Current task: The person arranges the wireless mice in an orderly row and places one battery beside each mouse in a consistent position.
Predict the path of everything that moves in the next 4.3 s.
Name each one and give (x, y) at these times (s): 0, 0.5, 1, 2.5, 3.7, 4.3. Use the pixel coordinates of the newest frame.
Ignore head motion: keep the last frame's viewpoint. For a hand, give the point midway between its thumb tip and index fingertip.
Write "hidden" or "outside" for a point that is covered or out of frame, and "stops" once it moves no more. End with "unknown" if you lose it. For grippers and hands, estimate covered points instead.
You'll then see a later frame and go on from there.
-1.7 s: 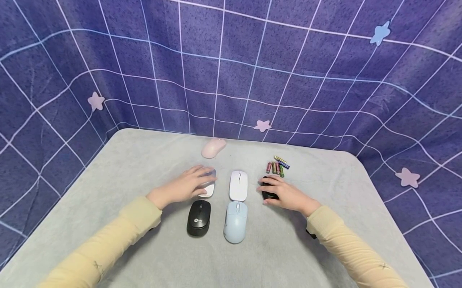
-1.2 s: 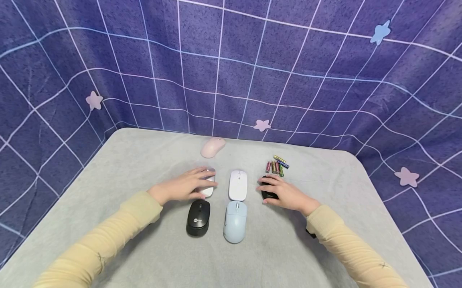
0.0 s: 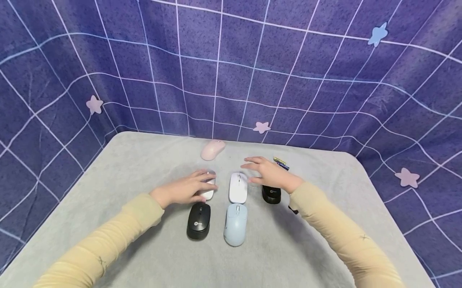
pink wireless mouse: (212, 150) (212, 150) (212, 150) (207, 153) (216, 153) (225, 152)
right hand: (240, 174) (224, 160) (213, 151) (198, 155) (210, 157) (217, 156)

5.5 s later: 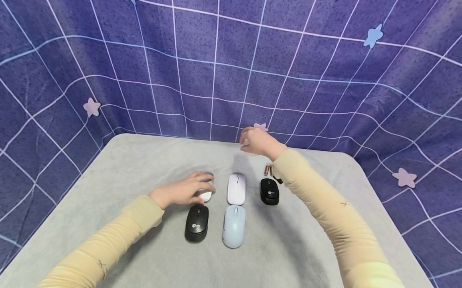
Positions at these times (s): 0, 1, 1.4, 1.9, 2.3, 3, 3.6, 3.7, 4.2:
pink wireless mouse: (247, 142) (272, 156) (274, 172) (274, 193) (273, 208) (270, 222) (270, 222) (270, 222) (275, 227)
right hand: (237, 146) (261, 163) (263, 181) (264, 204) (262, 220) (260, 231) (259, 233) (259, 232) (258, 217)

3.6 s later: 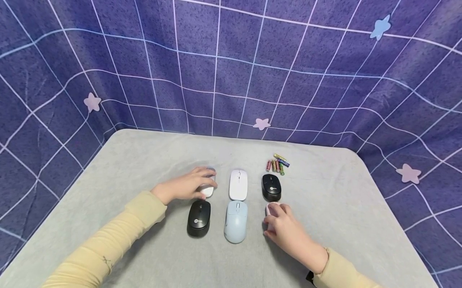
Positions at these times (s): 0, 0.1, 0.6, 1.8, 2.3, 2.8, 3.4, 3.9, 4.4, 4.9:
red battery: (269, 166) (269, 166) (269, 166) (269, 166) (269, 166) (269, 166) (268, 165) (266, 161) (261, 158) (252, 158)
right hand: (261, 229) (260, 228) (260, 214) (263, 168) (264, 165) (263, 165) (262, 167) (261, 162) (255, 158) (245, 158)

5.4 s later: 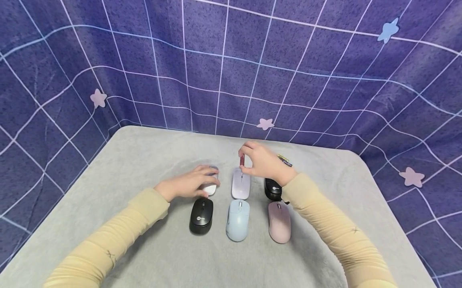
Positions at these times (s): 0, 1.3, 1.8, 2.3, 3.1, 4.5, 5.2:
red battery: (243, 161) (228, 182) stops
right hand: (236, 162) (222, 184) (218, 185) (218, 185) (224, 179) (257, 163) (266, 164)

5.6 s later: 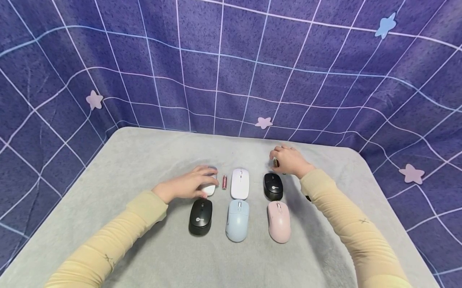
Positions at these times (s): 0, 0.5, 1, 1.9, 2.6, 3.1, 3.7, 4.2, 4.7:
gold battery: (275, 163) (275, 164) (275, 165) (275, 162) (275, 158) (270, 159) (268, 166) (264, 173) (259, 180)
right hand: (267, 165) (269, 167) (270, 167) (269, 164) (268, 160) (263, 162) (261, 168) (257, 175) (252, 183)

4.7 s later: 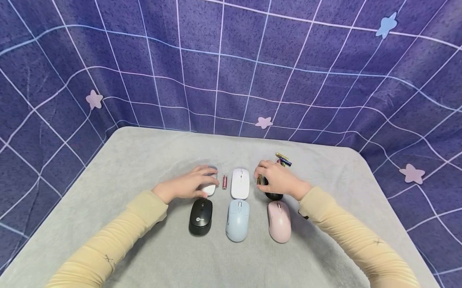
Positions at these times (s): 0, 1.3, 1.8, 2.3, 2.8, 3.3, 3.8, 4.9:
right hand: (252, 183) (250, 190) (249, 188) (252, 182) (261, 172) (271, 166) stops

